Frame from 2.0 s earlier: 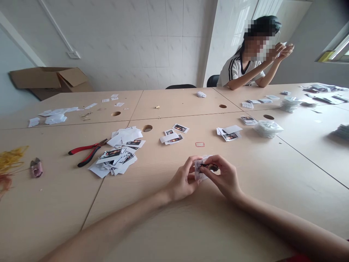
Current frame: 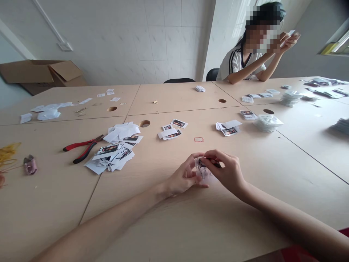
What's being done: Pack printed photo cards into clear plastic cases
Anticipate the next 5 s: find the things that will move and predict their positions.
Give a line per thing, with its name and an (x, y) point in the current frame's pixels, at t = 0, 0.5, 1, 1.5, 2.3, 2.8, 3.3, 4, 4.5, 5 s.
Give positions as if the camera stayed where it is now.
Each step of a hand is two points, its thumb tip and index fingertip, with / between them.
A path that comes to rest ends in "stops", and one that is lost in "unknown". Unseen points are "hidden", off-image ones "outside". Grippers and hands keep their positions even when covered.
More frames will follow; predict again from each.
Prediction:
left hand: (207, 179)/(208, 156) (206, 180)/(207, 156) (206, 170)/(209, 158) stops

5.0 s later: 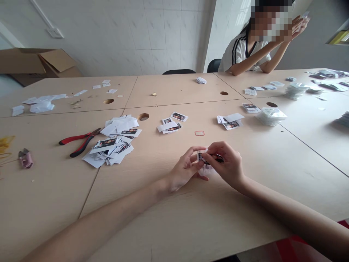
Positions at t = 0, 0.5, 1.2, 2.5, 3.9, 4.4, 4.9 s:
right hand: (206, 155)/(210, 153) (208, 158)/(212, 157) (206, 154)/(208, 150) (206, 153)/(209, 151) (205, 153)/(208, 151) (206, 153)/(207, 151) (204, 153)/(205, 148)

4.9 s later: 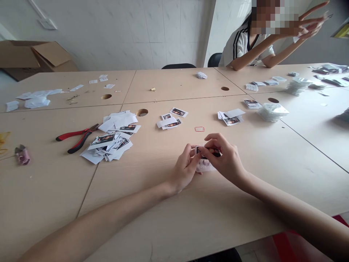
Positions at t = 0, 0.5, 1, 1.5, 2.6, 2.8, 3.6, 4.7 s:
dark printed photo card: (208, 152) (202, 157) (200, 156) (199, 152) (205, 152) (205, 153) (202, 155) (211, 150)
clear plastic case with white insert: (204, 162) (199, 167) (198, 164) (198, 162) (205, 159) (205, 157) stops
left hand: (203, 153)/(204, 151) (193, 148)/(195, 157) (191, 149)/(191, 156) (189, 146)/(193, 152) (206, 160)/(203, 145) (206, 161)/(202, 146) (206, 160)/(200, 146) (207, 159)/(203, 142)
right hand: (203, 149)/(205, 144) (202, 157)/(201, 146) (201, 158)/(205, 148) (204, 150)/(208, 140) (212, 152)/(212, 150) (209, 158)/(210, 158) (210, 167)/(208, 176) (206, 148)/(218, 138)

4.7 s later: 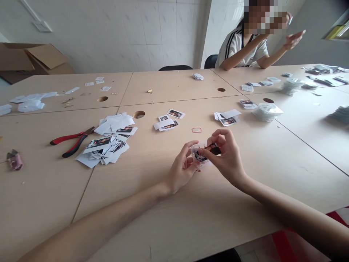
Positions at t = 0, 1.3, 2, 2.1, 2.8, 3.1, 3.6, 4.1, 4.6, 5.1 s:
clear plastic case with white insert: (201, 156) (202, 160) (200, 152) (199, 150) stops
left hand: (203, 161)/(200, 144) (199, 156)/(201, 157) (198, 157)/(200, 154) (199, 159)/(201, 151) (204, 162)/(204, 143) (205, 163)/(206, 144) (205, 164)/(207, 142) (204, 162)/(208, 145) (204, 161)/(206, 143) (201, 160)/(200, 138)
right hand: (202, 150)/(214, 139) (203, 152)/(203, 136) (208, 148)/(209, 148) (211, 150)/(210, 150) (201, 155)/(204, 144) (201, 157)/(203, 146) (201, 156)/(202, 147) stops

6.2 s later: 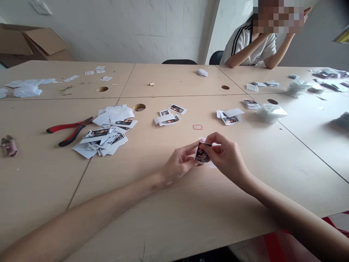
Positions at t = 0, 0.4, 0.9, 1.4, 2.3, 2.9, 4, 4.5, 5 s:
clear plastic case with white insert: (206, 154) (206, 155) (205, 155) (206, 158) (207, 158) (206, 158) (202, 160) (200, 161) (200, 162)
left hand: (204, 161)/(208, 139) (205, 163)/(210, 142) (207, 163)/(211, 143) (205, 162)/(210, 141) (203, 158)/(188, 130) (204, 159)/(198, 134) (196, 155)/(205, 141) (194, 153)/(205, 141) (192, 154)/(206, 142)
right hand: (203, 147)/(207, 147) (205, 146)/(207, 149) (208, 148)/(207, 151) (205, 144)/(208, 146) (207, 143)/(208, 147) (208, 142)/(210, 148) (206, 144)/(209, 150) (205, 146)/(213, 153) (206, 146)/(212, 152)

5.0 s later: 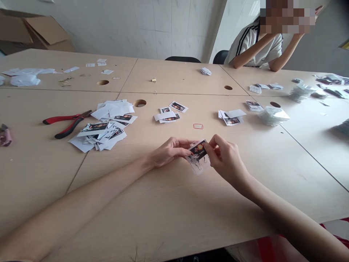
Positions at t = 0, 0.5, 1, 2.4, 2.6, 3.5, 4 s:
left hand: (192, 153)/(206, 142) (191, 154)/(205, 142) (192, 154)/(206, 142) (189, 157)/(204, 142) (190, 158)/(205, 143) (190, 153)/(205, 142) (196, 149)/(199, 150)

